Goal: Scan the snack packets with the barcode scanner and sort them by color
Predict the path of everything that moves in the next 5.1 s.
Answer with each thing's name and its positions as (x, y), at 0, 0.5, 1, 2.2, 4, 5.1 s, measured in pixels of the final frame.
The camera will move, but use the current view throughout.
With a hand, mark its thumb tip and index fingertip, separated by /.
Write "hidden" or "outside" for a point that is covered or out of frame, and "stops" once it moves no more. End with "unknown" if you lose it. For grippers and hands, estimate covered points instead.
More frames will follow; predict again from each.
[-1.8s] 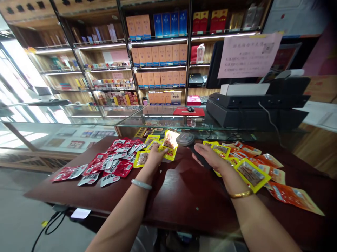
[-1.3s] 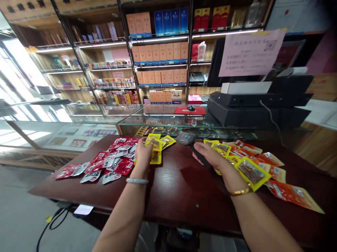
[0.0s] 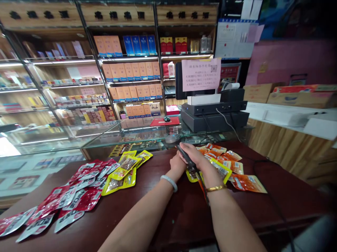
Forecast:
black handheld barcode scanner: (180, 149) (170, 153) (163, 159) (162, 160) (179, 151) (152, 191)
yellow snack packet: hidden (143, 158) (132, 161) hidden (126, 169) hidden
yellow snack packet: (178, 160) (178, 160) (178, 160) (178, 160) (175, 154) (126, 165)
left hand: (187, 158)/(185, 155) (141, 163)/(135, 161) (132, 168)/(128, 165) unknown
right hand: (180, 142)/(180, 151) (171, 150)/(172, 158) (164, 158)/(164, 164) (164, 159)/(163, 165) (179, 144)/(178, 153) (151, 194)/(152, 201)

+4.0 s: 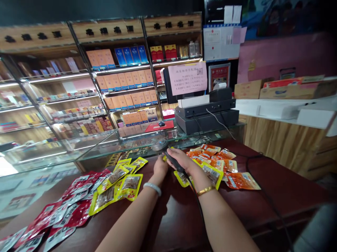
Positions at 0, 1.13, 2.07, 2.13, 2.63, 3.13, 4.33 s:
black handheld barcode scanner: (168, 155) (139, 199) (185, 205) (188, 205) (182, 208) (133, 210) (220, 211)
yellow snack packet: (165, 158) (118, 174) (113, 177) stops
yellow snack packet: (183, 178) (183, 178) (183, 178) (182, 168) (165, 169) (132, 177) (135, 163)
left hand: (169, 157)/(166, 157) (102, 185)/(98, 186) (175, 174)/(174, 170) (178, 171)/(177, 172) (159, 172)/(159, 174) (123, 185)/(125, 187) (199, 183)/(193, 181)
right hand: (167, 148)/(168, 157) (137, 203)/(140, 211) (185, 209)/(182, 205) (189, 210)/(186, 205) (184, 210)/(179, 212) (133, 211)/(136, 224) (224, 214)/(219, 216)

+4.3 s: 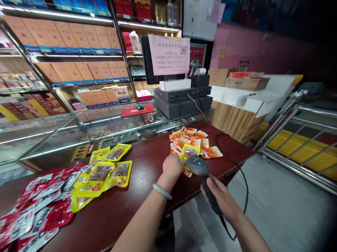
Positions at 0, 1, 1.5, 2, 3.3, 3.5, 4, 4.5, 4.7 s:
black handheld barcode scanner: (203, 176) (149, 180) (149, 185) (193, 180) (163, 175) (163, 171) (183, 168) (193, 167) (185, 163)
yellow snack packet: (189, 153) (146, 166) (120, 174) stops
orange snack packet: (187, 172) (187, 172) (187, 172) hidden (145, 152) (144, 149) (145, 144) stops
orange snack packet: hidden hidden hidden hidden hidden hidden (176, 141) (176, 140) (165, 144)
right hand: (207, 178)/(201, 180) (151, 180)/(154, 191) (151, 185)/(155, 193) (196, 181)/(191, 184) (166, 175)/(164, 183) (166, 171)/(166, 178) (185, 166)/(183, 174) (195, 166)/(193, 174) (187, 160)/(187, 170)

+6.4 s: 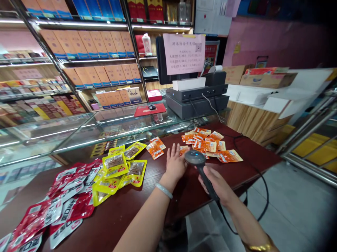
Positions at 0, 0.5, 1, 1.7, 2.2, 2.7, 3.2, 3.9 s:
black handheld barcode scanner: (200, 168) (196, 167) (193, 166) (220, 172) (225, 176) (213, 178) (205, 180) (214, 177)
orange snack packet: (184, 151) (178, 159) (176, 158) (153, 157) stops
orange snack packet: hidden hidden (200, 153) (200, 153) (196, 153) (185, 157) (180, 158) (163, 162)
left hand: (188, 161)/(186, 152) (178, 161)/(169, 157) (177, 162)/(171, 157) (196, 165)/(192, 155) (193, 157)/(193, 158) (182, 164)/(176, 154) (176, 168)/(170, 158) (190, 156)/(181, 147)
right hand: (203, 166)/(200, 173) (199, 166)/(198, 175) (197, 164)/(193, 170) (224, 171)/(218, 177) (230, 177)/(224, 183) (217, 178)/(213, 185) (210, 180)/(207, 188) (218, 177)/(210, 179)

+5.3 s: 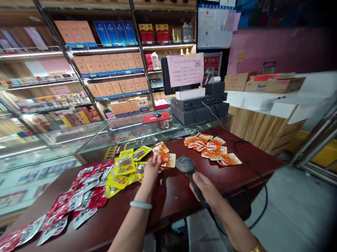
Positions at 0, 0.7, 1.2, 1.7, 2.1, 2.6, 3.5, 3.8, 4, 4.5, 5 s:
black handheld barcode scanner: (191, 174) (223, 178) (230, 181) (194, 180) (193, 182) (229, 183) (212, 175) (196, 176) (190, 173) (201, 163) (204, 158)
orange snack packet: (165, 160) (152, 161) (152, 161) (152, 161) (152, 161) (152, 161) (152, 161) (152, 161) hidden hidden hidden
orange snack packet: (215, 154) (215, 154) (210, 153) (171, 160) (157, 160) (155, 157) (155, 157) (155, 157) hidden hidden hidden
orange snack packet: (229, 160) (229, 160) (229, 160) (229, 160) (229, 160) (229, 160) (191, 159) (175, 160) (159, 156) (159, 159) (159, 159)
left hand: (159, 160)/(158, 160) (207, 155)/(205, 164) (208, 155)/(205, 156) (171, 163)/(166, 165) (154, 162)/(151, 161) (212, 157)/(210, 153) (192, 168)/(186, 162) (176, 168)/(169, 162) (161, 160)/(153, 155) (187, 149)/(183, 145) (192, 143)/(184, 139)
right hand: (192, 173)/(191, 181) (227, 178)/(221, 184) (234, 180)/(228, 186) (198, 180)/(194, 187) (196, 182)/(194, 189) (235, 182)/(226, 185) (215, 174)/(211, 182) (199, 175)/(196, 183) (192, 172)/(190, 180) (204, 161)/(200, 168) (206, 155)/(203, 162)

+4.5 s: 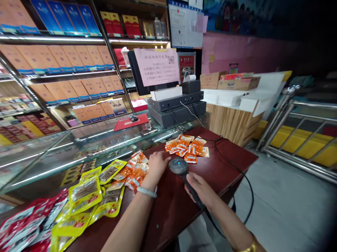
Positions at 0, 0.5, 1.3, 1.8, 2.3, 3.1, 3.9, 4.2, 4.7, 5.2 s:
black handheld barcode scanner: (184, 176) (188, 167) (177, 176) (189, 179) (203, 172) (168, 175) (196, 179) (206, 180) (204, 188) (191, 186)
orange snack packet: (172, 146) (172, 143) (161, 165) (122, 175) stops
orange snack packet: hidden hidden (172, 149) (172, 149) (172, 145) (155, 163) (140, 177) stops
orange snack packet: hidden hidden hidden (190, 161) (190, 161) (190, 161) (189, 157) (189, 156) (181, 170) (170, 173)
left hand: (169, 157)/(164, 153) (175, 148)/(166, 145) (162, 171)/(156, 165) (152, 160)/(144, 154) (187, 147)/(177, 145) (152, 172)/(149, 171) (186, 166)/(187, 157) (194, 169)/(196, 160) (182, 176)/(172, 172) (168, 177)/(164, 172)
right hand: (187, 174)/(184, 181) (189, 165)/(188, 172) (180, 172)/(176, 178) (192, 178)/(188, 185) (205, 171)/(203, 179) (170, 171)/(168, 179) (199, 178)/(196, 185) (209, 179)/(206, 186) (207, 188)/(205, 195) (195, 185)/(194, 195)

